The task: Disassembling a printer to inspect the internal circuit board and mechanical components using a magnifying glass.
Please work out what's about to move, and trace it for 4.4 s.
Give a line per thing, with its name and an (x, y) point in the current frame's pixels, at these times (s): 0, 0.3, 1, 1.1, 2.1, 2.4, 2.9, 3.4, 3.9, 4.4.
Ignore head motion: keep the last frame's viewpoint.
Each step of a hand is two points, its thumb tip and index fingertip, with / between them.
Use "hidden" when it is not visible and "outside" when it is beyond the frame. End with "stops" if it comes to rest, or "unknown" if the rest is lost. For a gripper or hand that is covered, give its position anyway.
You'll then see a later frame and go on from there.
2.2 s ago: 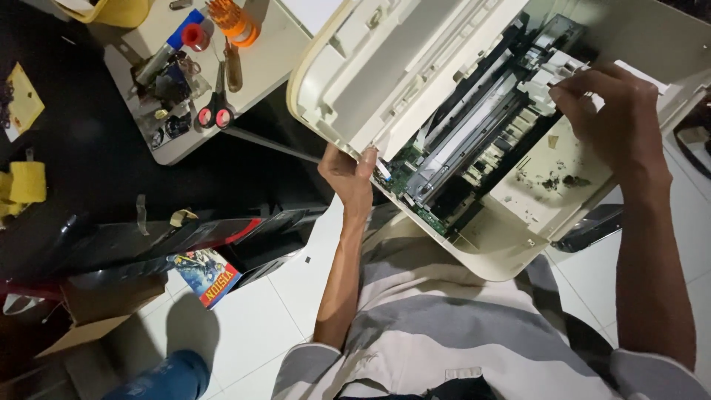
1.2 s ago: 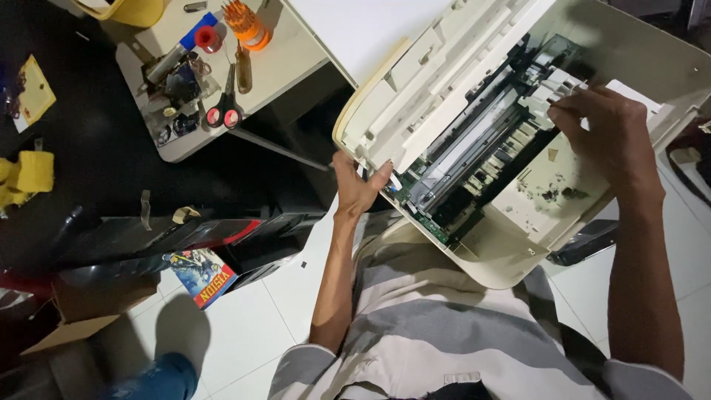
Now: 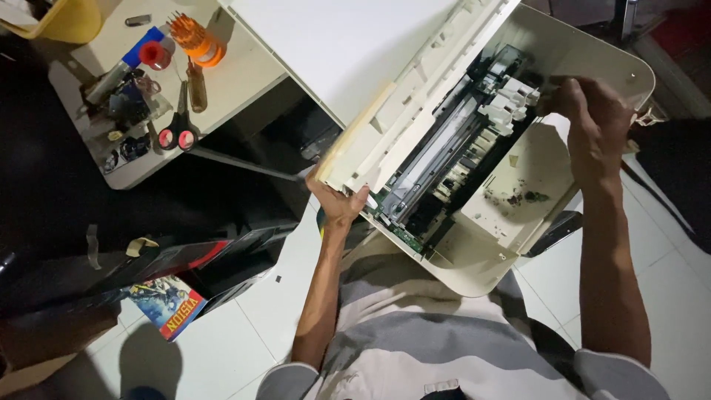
cream printer top cover: (405, 100) (417, 114) (391, 126) (385, 128) (362, 133) (355, 134) (365, 127) (387, 139) (375, 135) (386, 125)
open cream printer body: (505, 156) (508, 158) (495, 167) (493, 169) (483, 177) (483, 179) (486, 177) (496, 179) (488, 175) (491, 173)
left hand: (363, 186)/(321, 166) (370, 200)/(354, 137) (377, 184)/(343, 152) (367, 193)/(342, 167) (361, 193)/(324, 174) (358, 199)/(318, 177) (363, 199)/(320, 174) (363, 197)/(340, 176) (368, 186)/(339, 179) (365, 195)/(329, 167)
right hand: (566, 84)/(552, 83) (503, 115)/(499, 109) (397, 224)/(391, 213) (394, 226)/(389, 216) (389, 223)/(386, 218) (383, 227)/(382, 219) (383, 227)/(381, 212) (387, 228)/(382, 218) (383, 225)/(382, 218) (392, 223)/(380, 218)

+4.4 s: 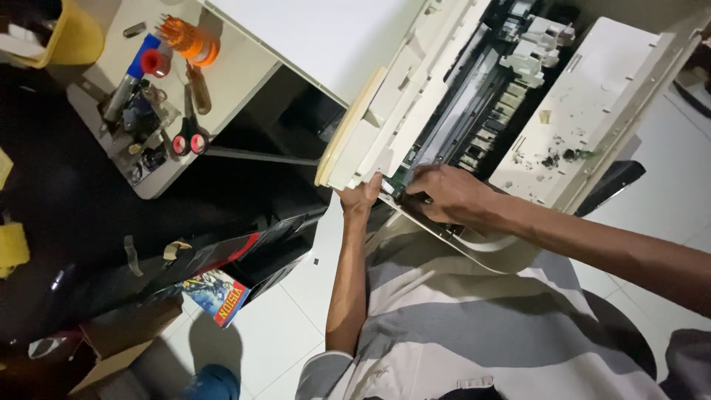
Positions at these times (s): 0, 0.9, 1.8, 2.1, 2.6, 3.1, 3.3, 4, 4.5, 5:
cream printer top cover: (400, 94) (403, 92) (399, 113) (398, 113) (403, 110) (409, 112) (409, 105) (408, 103) (375, 97) (366, 95)
left hand: (386, 172)/(346, 148) (385, 168)/(353, 145) (393, 186)/(364, 172) (394, 189)/(370, 173) (386, 177)/(354, 157) (386, 200)/(346, 182) (382, 210)/(340, 192) (388, 170)/(340, 152) (378, 168)/(331, 155) (371, 175)/(324, 152)
right hand: (415, 200)/(402, 197) (425, 207)/(410, 204) (420, 199)/(404, 207) (424, 199)/(406, 202) (425, 198)/(409, 201) (423, 196)/(406, 198) (427, 193)/(406, 198) (422, 195)/(416, 201) (425, 215)/(408, 207) (415, 208)/(402, 192)

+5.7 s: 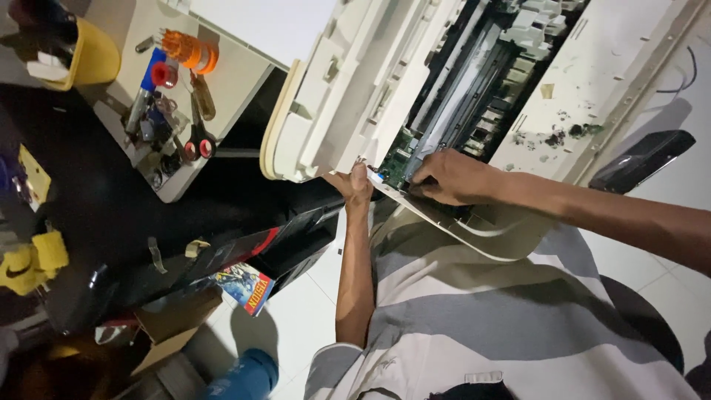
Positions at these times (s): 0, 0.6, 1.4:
left hand: (366, 166)/(328, 157) (363, 169)/(333, 160) (360, 156)/(305, 159)
right hand: (421, 192)/(411, 183) (419, 192)/(417, 186) (419, 180)/(418, 170)

